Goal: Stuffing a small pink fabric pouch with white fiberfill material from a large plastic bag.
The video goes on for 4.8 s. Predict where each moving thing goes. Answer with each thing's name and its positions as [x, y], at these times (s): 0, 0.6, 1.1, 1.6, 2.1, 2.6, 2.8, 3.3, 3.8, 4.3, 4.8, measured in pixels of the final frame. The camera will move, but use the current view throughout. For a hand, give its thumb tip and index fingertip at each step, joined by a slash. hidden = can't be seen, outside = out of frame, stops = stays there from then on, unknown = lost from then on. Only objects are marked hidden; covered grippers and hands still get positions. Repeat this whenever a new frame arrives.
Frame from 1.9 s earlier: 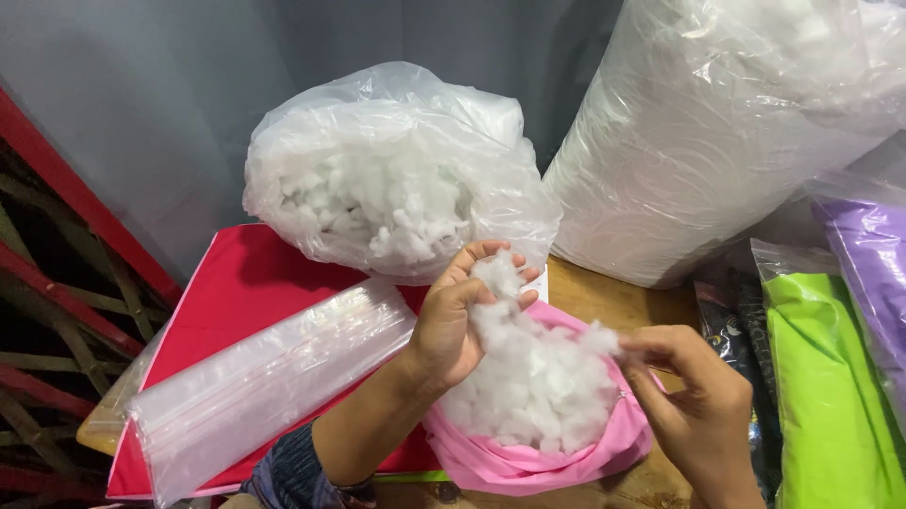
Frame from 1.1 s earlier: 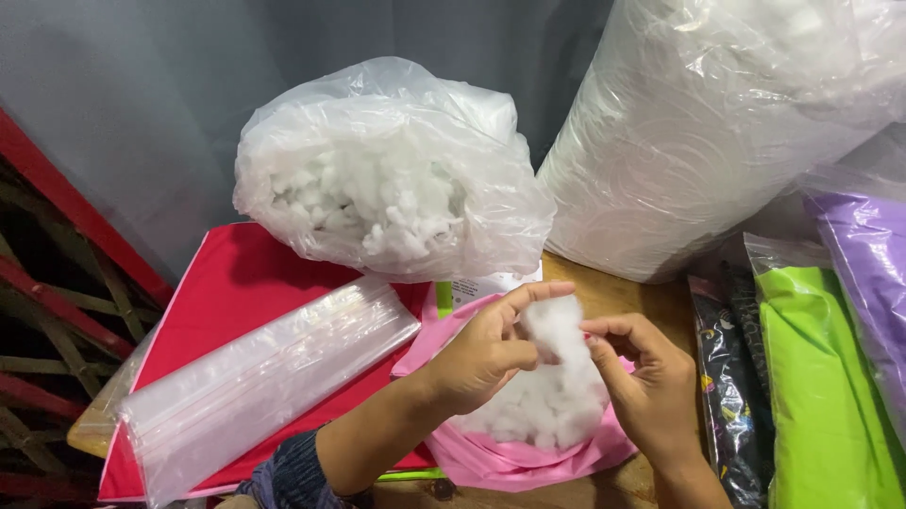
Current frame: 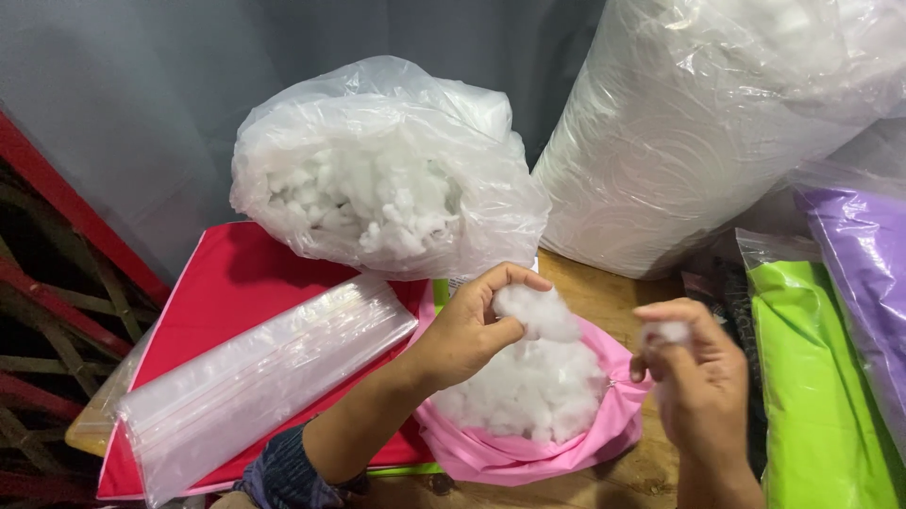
clump of white fiberfill: [535, 311] [531, 307] [526, 338] [524, 329] [558, 327] [511, 309] [558, 338] [641, 337] [536, 346] [529, 362] [593, 337]
left hand: [521, 331]/[546, 296] [515, 323]/[545, 303] [495, 350]/[519, 341] [506, 338]/[531, 335] [523, 330]/[548, 313] [501, 310]/[515, 302] [521, 327]/[526, 317] [489, 315]/[504, 297] [483, 349]/[525, 331] [468, 350]/[481, 361] [512, 335]/[516, 315]
right hand: [651, 338]/[642, 318] [629, 333]/[629, 327] [541, 361]/[539, 349] [583, 354]/[578, 326] [592, 342]/[594, 340] [640, 334]/[641, 333] [591, 366]/[590, 369] [659, 351]/[662, 352] [545, 363]/[554, 366] [542, 392]/[540, 365] [599, 315]/[570, 295]

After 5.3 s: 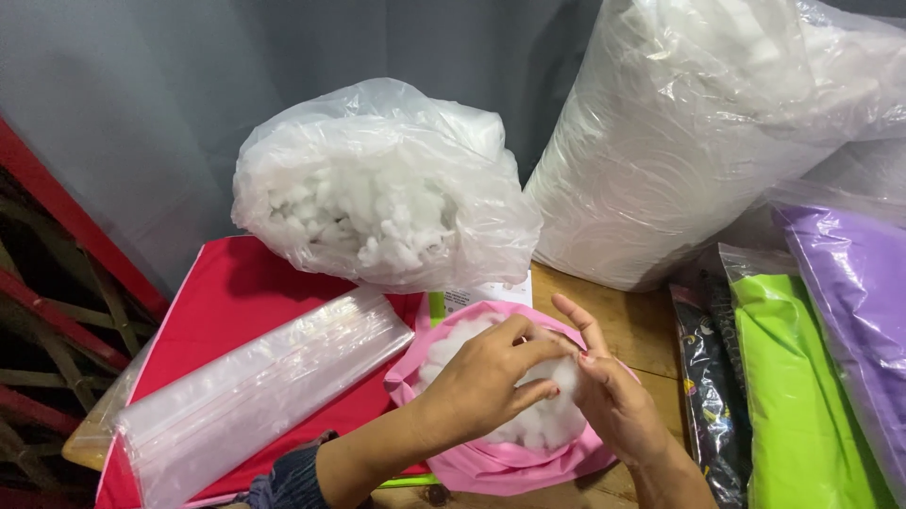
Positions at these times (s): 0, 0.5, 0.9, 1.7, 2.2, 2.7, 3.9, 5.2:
clump of white fiberfill: [561, 370] [549, 350] [616, 337] hidden hidden hidden hidden hidden
clump of white fiberfill: hidden hidden hidden hidden hidden [401, 215] [422, 228] [568, 352]
left hand: [554, 386]/[562, 359] [531, 367]/[517, 367] [483, 338]/[479, 336] [504, 398]/[501, 353] [413, 281]/[397, 231] [399, 228]/[403, 215] [426, 251]/[419, 203] [581, 417]/[586, 318]
right hand: [582, 358]/[556, 297] [569, 364]/[560, 358] [643, 348]/[640, 345] [508, 411]/[504, 358] [445, 328]/[430, 269] [415, 230]/[395, 201] [429, 220]/[423, 220] [571, 391]/[562, 382]

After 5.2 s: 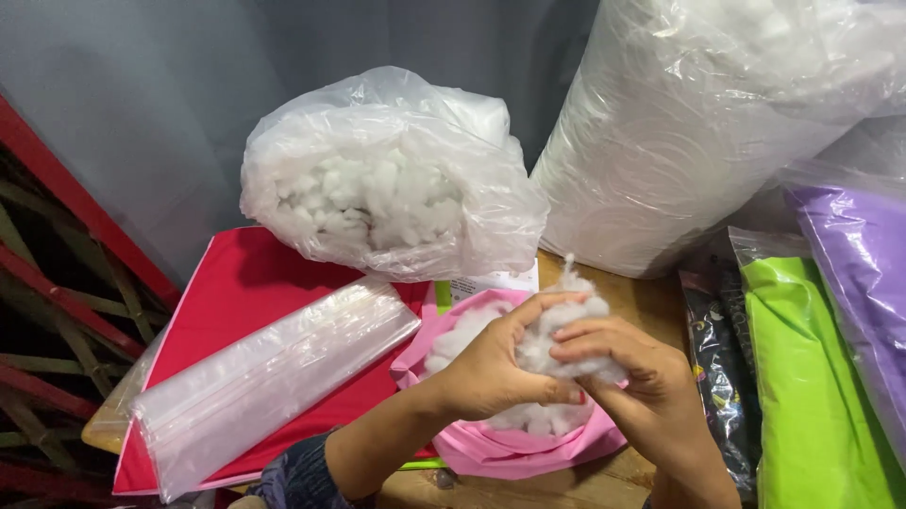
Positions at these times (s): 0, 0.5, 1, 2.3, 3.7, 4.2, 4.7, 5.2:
clump of white fiberfill: [566, 332] [521, 310] [530, 344] [495, 315] [529, 327] [531, 319] [525, 317] [521, 325]
left hand: [578, 396]/[585, 299] [527, 330]/[520, 321] [516, 358]/[525, 352] [480, 327]/[495, 307] [504, 340]/[553, 303] [500, 336]/[543, 295] [508, 333]/[533, 293] [512, 362]/[546, 273]
right hand: [569, 371]/[560, 361] [611, 338]/[597, 303] [557, 345]/[550, 328] [520, 383]/[492, 358] [561, 334]/[557, 301] [636, 315]/[654, 293] [667, 307]/[698, 288] [528, 347]/[526, 322]

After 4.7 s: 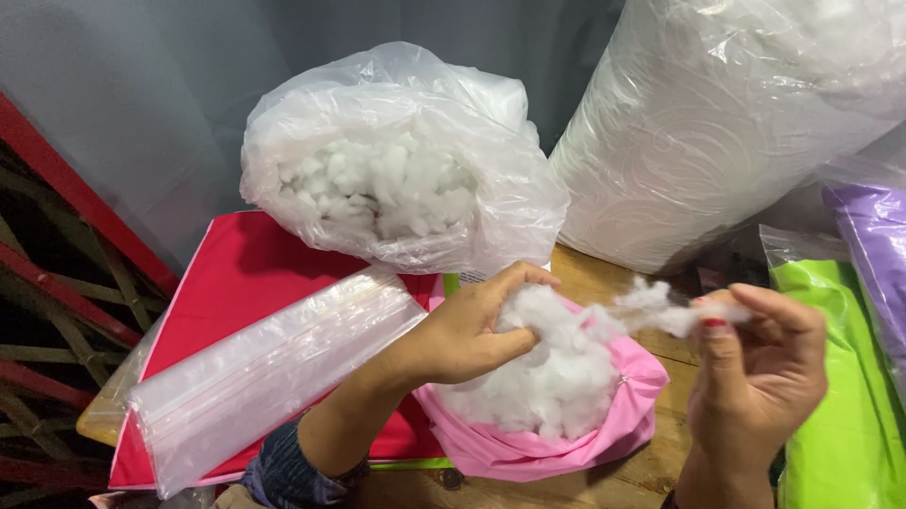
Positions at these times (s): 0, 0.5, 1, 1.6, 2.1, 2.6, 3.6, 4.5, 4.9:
clump of white fiberfill: [545, 320] [541, 328] [542, 327] [527, 322] [485, 271] [504, 299] [551, 335] [551, 302] [491, 269]
left hand: [527, 337]/[554, 294] [530, 368]/[569, 273] [521, 350]/[558, 262] [519, 344]/[552, 257] [469, 297]/[494, 202] [481, 322]/[530, 233] [521, 356]/[555, 244] [530, 308]/[534, 311] [493, 270]/[493, 276]
right hand: [704, 316]/[740, 296] [548, 352]/[547, 325] [636, 337]/[634, 320] [632, 336]/[624, 327] [719, 338]/[728, 327] [502, 401]/[478, 359] [600, 339]/[592, 326] [608, 323]/[604, 316] [731, 328]/[736, 320]

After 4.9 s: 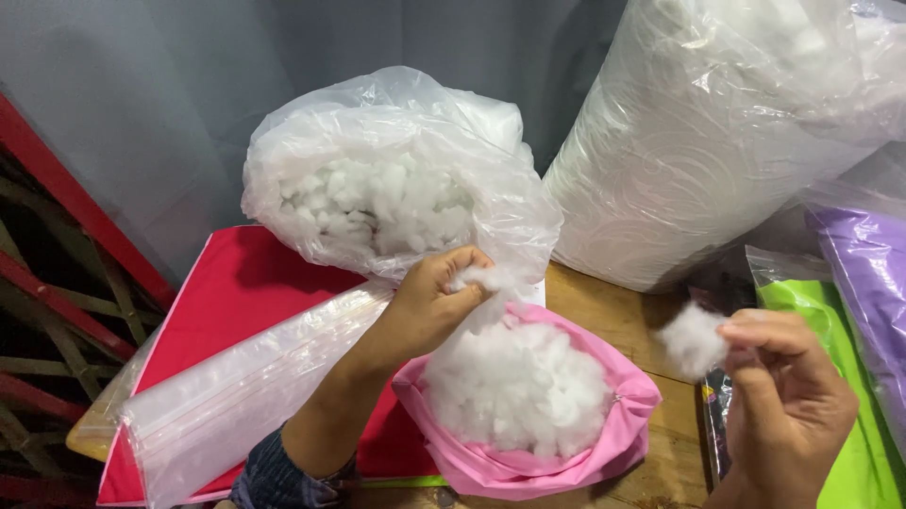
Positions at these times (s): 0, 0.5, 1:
clump of white fiberfill: [488, 287] [511, 309] [524, 314]
left hand: [490, 288]/[491, 294] [517, 303]/[510, 305] [530, 323]/[520, 310]
right hand: [721, 346]/[725, 339] [516, 396]/[502, 384] [581, 360]/[580, 309]

